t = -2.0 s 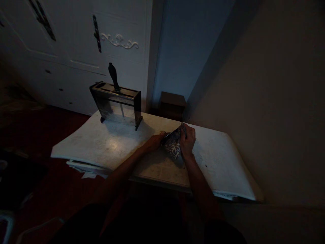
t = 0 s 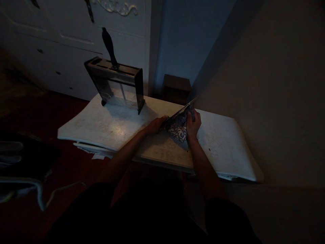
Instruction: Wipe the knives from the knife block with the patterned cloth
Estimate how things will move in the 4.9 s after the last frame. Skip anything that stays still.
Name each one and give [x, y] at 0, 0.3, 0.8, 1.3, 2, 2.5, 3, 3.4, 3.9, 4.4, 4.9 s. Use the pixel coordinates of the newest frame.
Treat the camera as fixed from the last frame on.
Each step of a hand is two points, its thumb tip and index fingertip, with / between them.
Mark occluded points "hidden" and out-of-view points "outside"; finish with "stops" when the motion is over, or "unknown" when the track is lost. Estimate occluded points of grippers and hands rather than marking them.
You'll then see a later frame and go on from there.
steel cleaver with black handle: [178, 114] [177, 113] [178, 114] [175, 108] [174, 110] [175, 115] [176, 109] [175, 102] [176, 101] [181, 102] [174, 99]
patterned cloth: [180, 128] [179, 128] [178, 128] [177, 132] [178, 131] [184, 131] [180, 132] [176, 133] [173, 133] [174, 133] [178, 129]
left hand: [166, 127]/[169, 118] [166, 127]/[170, 118] [167, 126]/[170, 120] [163, 112]/[163, 124] [163, 116]/[159, 125] [163, 119]/[158, 127] [166, 115]/[164, 123] [165, 111]/[166, 121] [167, 115]/[166, 121] [170, 119]/[166, 122] [162, 110]/[163, 119]
right hand: [190, 113]/[190, 108] [189, 113]/[189, 109] [188, 113]/[188, 109] [183, 114]/[183, 111] [190, 111]/[187, 112] [199, 112]/[195, 112] unknown

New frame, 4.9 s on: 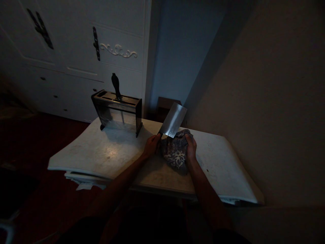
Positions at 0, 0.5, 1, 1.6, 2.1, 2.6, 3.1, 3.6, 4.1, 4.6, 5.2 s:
steel cleaver with black handle: [171, 123] [168, 118] [185, 130] [182, 130] [176, 128] [174, 127] [176, 131] [175, 132] [175, 131] [175, 128] [163, 115]
patterned cloth: [176, 151] [168, 154] [168, 160] [170, 158] [179, 152] [172, 154] [175, 153] [174, 153] [172, 155] [167, 157] [168, 153]
left hand: [161, 134]/[161, 142] [157, 130]/[162, 139] [165, 139]/[166, 147] [166, 136]/[166, 148] [162, 135]/[165, 144] [161, 135]/[160, 146] [163, 136]/[160, 146] [163, 137]/[160, 145] [161, 135]/[158, 145] [161, 134]/[159, 143] [163, 135]/[162, 133]
right hand: [186, 135]/[185, 135] [172, 141]/[171, 138] [170, 144]/[172, 141] [172, 142]/[174, 141] [189, 134]/[186, 132] [180, 137]/[179, 139] [184, 135]/[183, 138] [185, 135]/[183, 137] [178, 137]/[178, 142] [167, 147]/[169, 147] [179, 137]/[174, 136]

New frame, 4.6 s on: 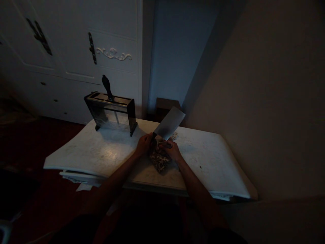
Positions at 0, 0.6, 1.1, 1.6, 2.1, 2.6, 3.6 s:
steel cleaver with black handle: [167, 126] [154, 114] [170, 120] [181, 127] [185, 131] [184, 128] [180, 129]
patterned cloth: [159, 155] [161, 151] [165, 155] [163, 150] [169, 149] [170, 149] [166, 153]
left hand: [153, 133]/[152, 142] [153, 134]/[154, 132] [167, 139]/[164, 136] [170, 146]/[170, 138] [159, 140]/[155, 137] [169, 146]/[170, 145] [168, 146]/[167, 140]
right hand: [160, 146]/[162, 146] [171, 135]/[168, 135] [172, 136]/[167, 134] [169, 139]/[168, 136] [175, 138]/[175, 137] [173, 137]/[172, 136] [170, 137]/[170, 137]

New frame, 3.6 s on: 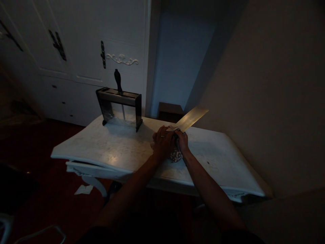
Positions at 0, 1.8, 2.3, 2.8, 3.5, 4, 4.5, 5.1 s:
steel cleaver with black handle: [186, 123] [159, 131] [136, 114] [110, 65] [116, 60] [122, 66] [121, 68] [124, 77]
patterned cloth: [172, 147] [164, 151] stops
left hand: [174, 139]/[173, 133] [145, 136]/[144, 129] [126, 97]/[126, 95] [100, 10]/[84, 3] [119, 14]/[108, 4] [127, 26]/[119, 18] [130, 31]/[122, 21] [133, 48]/[127, 45]

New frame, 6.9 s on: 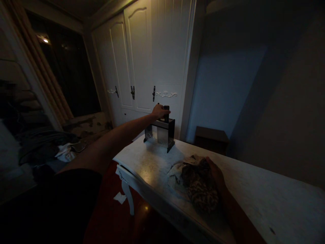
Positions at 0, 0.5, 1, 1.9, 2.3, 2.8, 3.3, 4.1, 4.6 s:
patterned cloth: [194, 182] [194, 182] [194, 183] [194, 183] [194, 182] [193, 183] [191, 182] [193, 179] [205, 179]
honing steel rod with black handle: hidden hidden hidden [158, 119] [158, 118] [158, 109] [154, 84] [188, 114] [198, 163]
left hand: [171, 113]/[166, 112] [170, 112]/[165, 112] [164, 117]/[163, 114] [161, 114]/[157, 110] [160, 111]/[157, 111] [159, 102]/[156, 101] [154, 70]/[150, 68] [181, 99]/[174, 101] [186, 169]/[182, 168]
right hand: [204, 157]/[202, 161] [205, 157]/[201, 161] [204, 158]/[202, 161] [205, 157]/[201, 161] [205, 158]/[201, 161] [205, 158]/[201, 162] [205, 158]/[200, 160] [213, 158]/[204, 163] [231, 157]/[208, 157]

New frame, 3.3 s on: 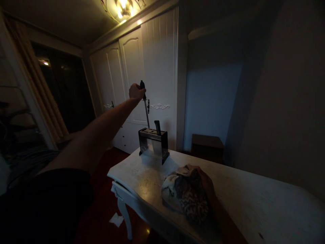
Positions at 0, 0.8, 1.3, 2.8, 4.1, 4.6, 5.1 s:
patterned cloth: [186, 193] [187, 190] [198, 189] hidden [198, 190] [201, 185] [201, 186]
honing steel rod with black handle: [145, 103] [174, 129] [189, 173] [190, 170] stops
left hand: [145, 91]/[141, 89] [167, 116]/[162, 118] [179, 180]/[175, 179] [179, 172]/[182, 169] [183, 172]/[185, 175] [179, 170]/[180, 168] [175, 169]/[179, 167]
right hand: [196, 167]/[193, 170] [203, 167]/[196, 172] [219, 165]/[199, 166] unknown

